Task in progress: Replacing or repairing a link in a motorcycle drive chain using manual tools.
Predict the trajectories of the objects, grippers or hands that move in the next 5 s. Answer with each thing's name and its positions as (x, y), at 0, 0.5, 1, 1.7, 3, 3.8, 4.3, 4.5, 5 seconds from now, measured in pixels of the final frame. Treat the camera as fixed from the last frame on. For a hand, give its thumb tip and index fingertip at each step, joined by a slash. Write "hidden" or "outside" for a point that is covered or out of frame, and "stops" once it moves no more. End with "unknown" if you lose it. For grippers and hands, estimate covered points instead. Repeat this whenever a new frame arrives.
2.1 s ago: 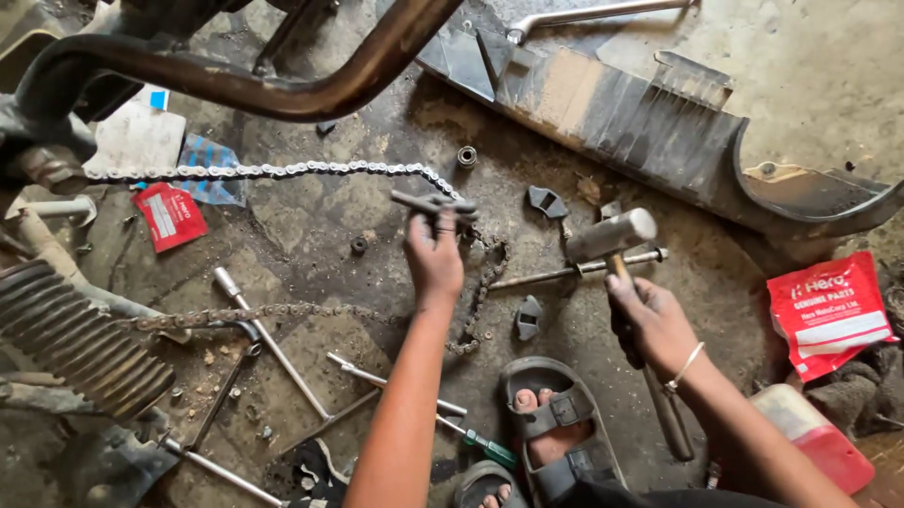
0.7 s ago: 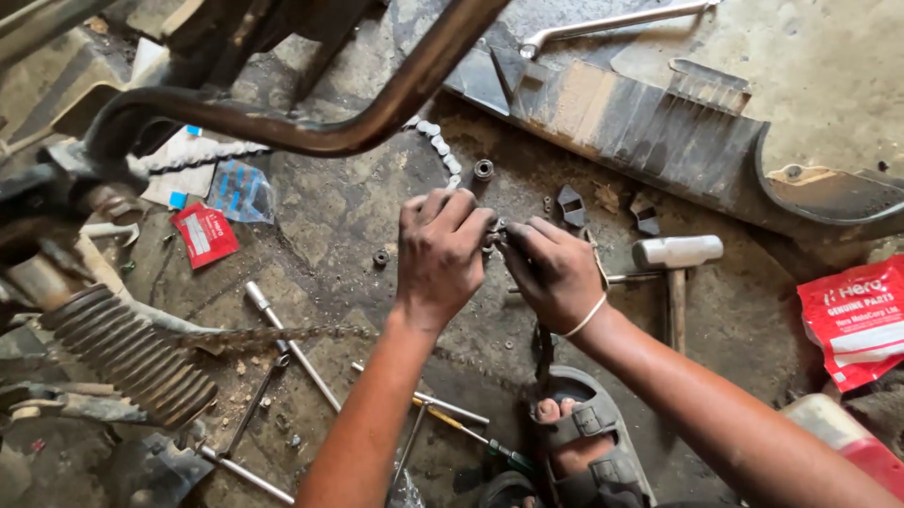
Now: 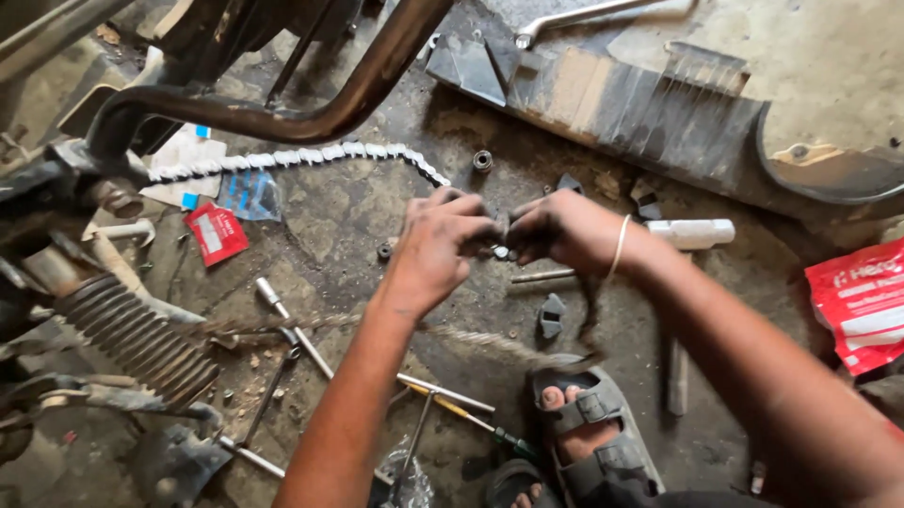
motorcycle drive chain: (500, 243) (504, 251) (503, 260) (498, 298) (484, 260) (482, 238) (477, 256) (483, 251) (498, 274)
left hand: (471, 243)/(497, 235) (484, 252)/(490, 245) (476, 255)/(494, 248) (476, 300)/(471, 260) (455, 236)/(476, 226) (463, 225)/(477, 217) (438, 231)/(454, 215) (473, 244)/(461, 244) (515, 293)/(490, 287)
right hand: (541, 245)/(510, 236) (522, 266)/(516, 247) (520, 278)/(512, 263) (524, 316)/(527, 309) (491, 272)/(502, 269) (488, 252)/(501, 249) (539, 251)/(550, 239) (659, 296)/(705, 289) (514, 276)/(500, 243)

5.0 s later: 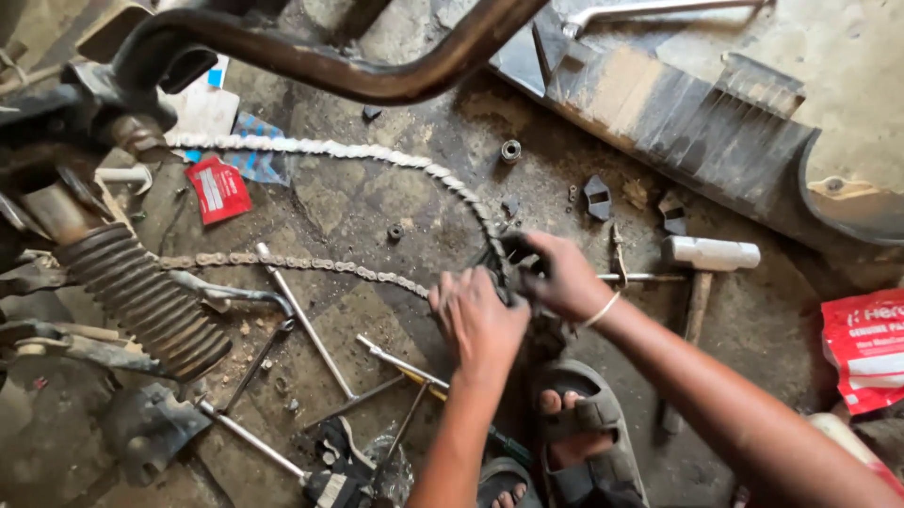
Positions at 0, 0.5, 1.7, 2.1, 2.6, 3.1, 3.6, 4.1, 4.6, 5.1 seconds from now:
motorcycle drive chain: (500, 271) (525, 274) (470, 306) (457, 318) (482, 319) (481, 328) (465, 349) (498, 288) (495, 372) (486, 435)
left hand: (515, 293)/(489, 284) (521, 322)/(519, 315) (459, 358)/(478, 349) (478, 385)/(488, 376) (470, 383)/(483, 367) (463, 392)/(486, 390) (447, 403)/(470, 409) (470, 413)/(479, 407) (437, 426)/(445, 413) (452, 440)/(462, 469)
right hand: (515, 276)/(506, 240) (535, 263)/(524, 236) (476, 341)/(472, 304) (471, 375)/(460, 330) (480, 358)/(472, 313) (483, 362)/(476, 320) (486, 325)/(485, 284) (470, 398)/(472, 380) (475, 393)/(471, 379) (506, 424)/(474, 407)

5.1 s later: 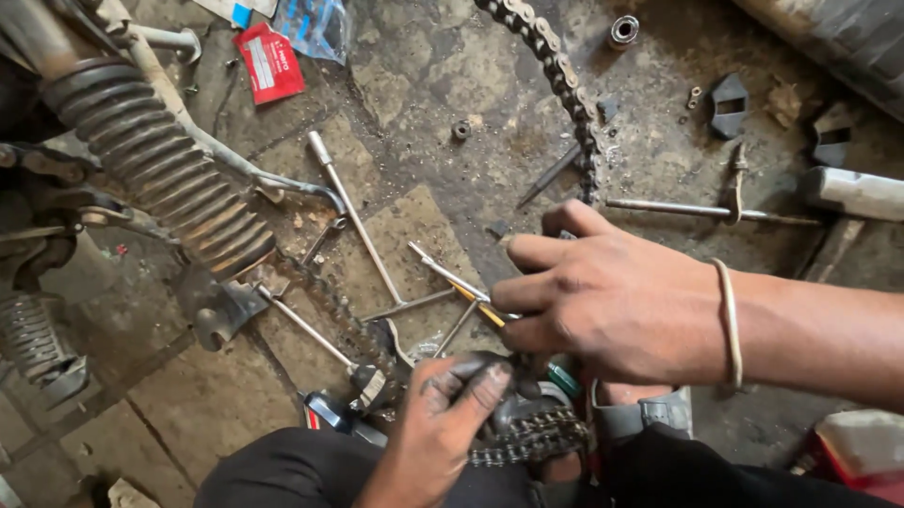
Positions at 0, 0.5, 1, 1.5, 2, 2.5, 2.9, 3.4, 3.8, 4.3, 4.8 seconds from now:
motorcycle drive chain: (544, 381) (525, 362) (535, 363) (567, 383) (571, 405) (535, 385) (554, 408) (594, 207) (525, 190) (521, 166) (553, 113)
left hand: (503, 376)/(510, 405) (474, 376)/(491, 356) (497, 374)/(509, 363) (563, 428)/(541, 387) (537, 470)/(533, 415) (517, 409)/(508, 392) (538, 438)/(526, 406) (590, 240)/(577, 205) (530, 218)/(521, 193) (527, 192)/(516, 169) (538, 128)/(528, 119)
right hand: (575, 380)/(537, 353) (554, 374)/(521, 335) (566, 385)/(548, 334) (601, 380)/(594, 345) (586, 418)/(562, 376) (565, 384)/(579, 355) (615, 393)/(594, 365) (621, 193)/(596, 167) (566, 169)/(579, 148) (566, 128)/(574, 98) (602, 100)/(589, 96)

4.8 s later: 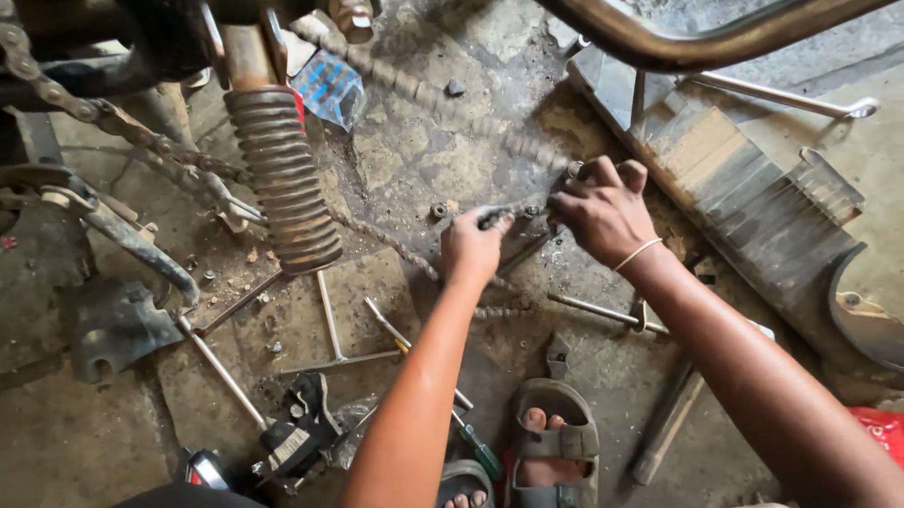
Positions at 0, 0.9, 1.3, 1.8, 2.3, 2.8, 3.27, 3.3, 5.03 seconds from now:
motorcycle drive chain: (523, 212) (535, 195) (539, 195) (544, 202) (533, 204) stops
steel hammer with wooden handle: (692, 384) (692, 384) (692, 384) (723, 349) (618, 231) (640, 233) (691, 193) (685, 195) (614, 222)
left hand: (509, 220)/(500, 212) (520, 193)/(511, 198) (516, 197)/(507, 202) (517, 201)/(513, 213) (514, 205)/(502, 213) (517, 200)/(505, 213) (517, 203)/(503, 212) (518, 202)/(504, 212) (518, 215)/(509, 221)
right hand: (561, 212)/(553, 207) (577, 201)/(561, 190) (573, 195)/(564, 180) (697, 387)/(713, 386) (596, 258)/(615, 284) (600, 242)/(607, 229) (620, 241)/(621, 244) (616, 239)/(620, 246) (639, 249)/(652, 241)

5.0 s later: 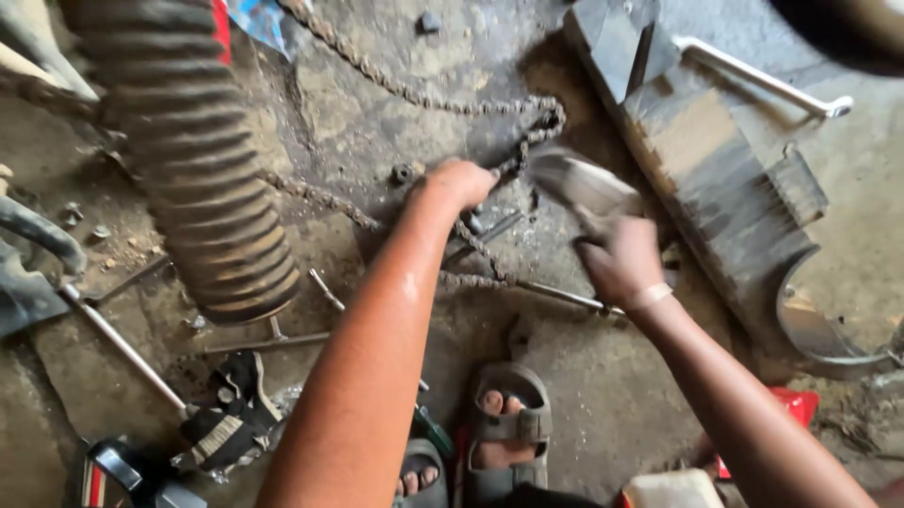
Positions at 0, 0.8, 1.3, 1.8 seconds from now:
motorcycle drive chain: (508, 167) (512, 168) (475, 191) (450, 281)
steel hammer with wooden handle: (593, 205) (648, 241) (672, 211) (672, 211)
left hand: (488, 182)/(476, 187) (512, 187)/(479, 189) (453, 229)/(448, 221) (396, 328)/(400, 302)
right hand: (613, 236)/(627, 228) (625, 256)/(652, 232) (527, 186)/(520, 158) (502, 287)/(486, 266)

